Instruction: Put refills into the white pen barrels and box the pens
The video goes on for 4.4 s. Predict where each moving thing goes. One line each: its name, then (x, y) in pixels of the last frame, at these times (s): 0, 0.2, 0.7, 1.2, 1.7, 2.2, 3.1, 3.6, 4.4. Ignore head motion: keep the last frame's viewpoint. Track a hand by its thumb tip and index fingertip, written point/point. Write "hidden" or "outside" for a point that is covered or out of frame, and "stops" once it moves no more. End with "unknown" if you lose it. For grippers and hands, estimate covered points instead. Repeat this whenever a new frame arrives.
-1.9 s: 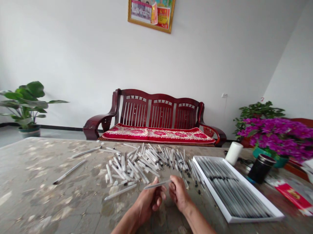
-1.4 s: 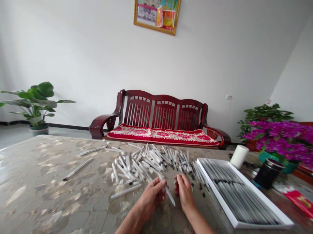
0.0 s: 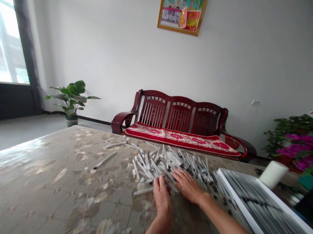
white pen barrel: (169, 183) (167, 181) (167, 181) (168, 181) (169, 180) (172, 180) (172, 180) (181, 184) (253, 182)
translucent pen cap: hidden hidden hidden hidden hidden (186, 184) (186, 186) (192, 189) (254, 168)
left hand: (163, 175)/(165, 179) (161, 174)/(164, 178) (162, 173)/(163, 177) (164, 173)/(165, 179) (170, 173)/(168, 179) (173, 174)/(169, 179) (176, 177)/(173, 180) (181, 179)/(177, 181) (181, 182)/(173, 178)
right hand: (173, 183)/(170, 173) (183, 190)/(179, 176) (190, 185)/(185, 177) (197, 184)/(190, 179) (194, 186)/(189, 183) (188, 190)/(181, 181) (190, 189)/(183, 181) (190, 192)/(188, 185) (249, 168)/(250, 175)

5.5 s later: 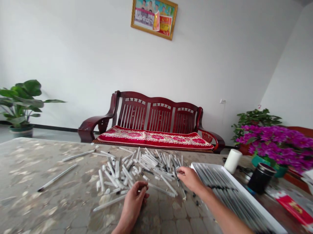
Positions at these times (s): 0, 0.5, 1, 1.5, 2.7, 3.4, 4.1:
white pen barrel: hidden hidden (147, 192) (133, 191) (131, 186) (129, 183) (131, 183)
left hand: (150, 186)/(147, 186) (149, 189)/(149, 189) (154, 185)/(153, 186) (141, 179)/(140, 184) (137, 179)/(135, 184) (135, 179)/(133, 181) (139, 180)/(137, 181)
right hand: (179, 173)/(175, 171) (174, 180)/(172, 177) (157, 191)/(151, 190) (157, 174)/(155, 173) unknown

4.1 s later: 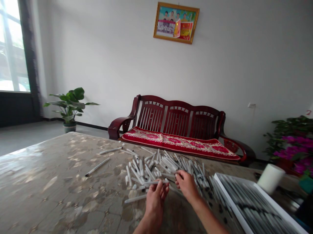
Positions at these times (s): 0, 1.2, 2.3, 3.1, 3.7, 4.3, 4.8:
white pen barrel: (155, 183) (163, 186) (166, 189) (170, 192) (174, 217) (157, 187) (157, 184)
left hand: (162, 181)/(160, 181) (173, 187)/(169, 187) (176, 190)/(171, 191) (178, 192)/(173, 193) (180, 200)/(180, 218) (165, 182)/(161, 186) (161, 180)/(160, 182)
right hand: (175, 174)/(172, 175) (179, 186)/(178, 193) (179, 190)/(178, 199) (180, 188)/(179, 201) (183, 189)/(185, 207) (200, 183)/(194, 176) (198, 181)/(194, 178)

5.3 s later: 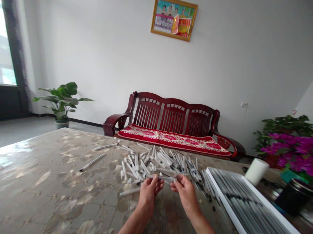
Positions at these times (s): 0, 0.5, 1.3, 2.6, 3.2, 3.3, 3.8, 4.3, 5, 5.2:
white pen barrel: (159, 177) (162, 178) (223, 189) hidden hidden hidden hidden hidden hidden hidden
white pen barrel: hidden hidden hidden hidden hidden hidden (157, 181) (148, 174) (147, 172) (150, 175)
left hand: (159, 175)/(157, 177) (163, 178)/(161, 177) (160, 191)/(162, 188) (155, 183)/(157, 183) (154, 191)/(157, 193) (154, 191)/(157, 193) (161, 177)/(161, 177) (150, 170)/(149, 171) (149, 171)/(148, 173) (152, 171)/(151, 173)
right hand: (172, 178)/(173, 177) (175, 179)/(176, 179) (221, 172)/(224, 177) (222, 174)/(222, 176) (180, 170)/(178, 170) (176, 171)/(175, 170) (169, 177)/(166, 177) (172, 175)/(169, 175) (174, 182)/(171, 182) (174, 182)/(171, 183)

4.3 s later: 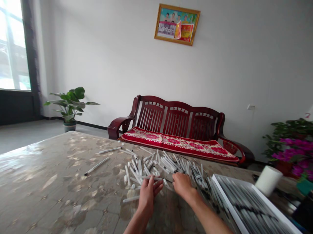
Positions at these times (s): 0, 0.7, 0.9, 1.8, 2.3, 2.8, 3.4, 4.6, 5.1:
white pen barrel: (152, 179) (151, 178) (153, 180) (157, 181) (157, 181) (158, 182) (160, 183) (164, 187) (165, 187)
left hand: (154, 176)/(153, 176) (153, 177)/(152, 178) (156, 177)/(155, 179) (161, 180)/(160, 182) (161, 181)/(160, 182) (162, 181)/(161, 182) (165, 183)/(164, 183) (173, 188)/(169, 189) (175, 190)/(170, 190)
right hand: (176, 181)/(173, 181) (179, 189)/(176, 189) (178, 189)/(175, 190) (201, 182)/(197, 178) (198, 188)/(194, 188) (195, 186)/(191, 186) (175, 188)/(175, 187) (178, 189)/(177, 196) (179, 189)/(177, 199)

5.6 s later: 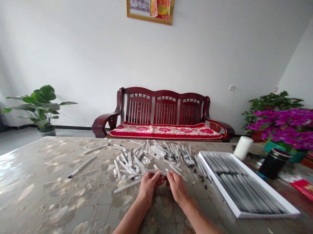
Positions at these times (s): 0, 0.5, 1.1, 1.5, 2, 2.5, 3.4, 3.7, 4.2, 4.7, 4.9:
white pen barrel: (156, 172) (156, 171) (157, 171) (152, 170) (150, 169) (148, 170) (161, 168) (164, 168) (166, 171) stops
left hand: (162, 171)/(159, 173) (163, 171)/(160, 174) (163, 172)/(160, 174) (158, 169)/(155, 170) (157, 168)/(154, 170) (153, 167)/(154, 166) (154, 174)/(158, 171) (156, 175)/(160, 173) (158, 176)/(162, 174) stops
right hand: (166, 172)/(166, 180) (166, 172)/(166, 179) (167, 170)/(166, 182) (197, 169)/(191, 166) (199, 172)/(195, 171) (188, 170)/(184, 168) (171, 175)/(165, 174) (175, 163)/(177, 164) (174, 166)/(175, 166) (174, 167)/(175, 167) (173, 168)/(175, 168)

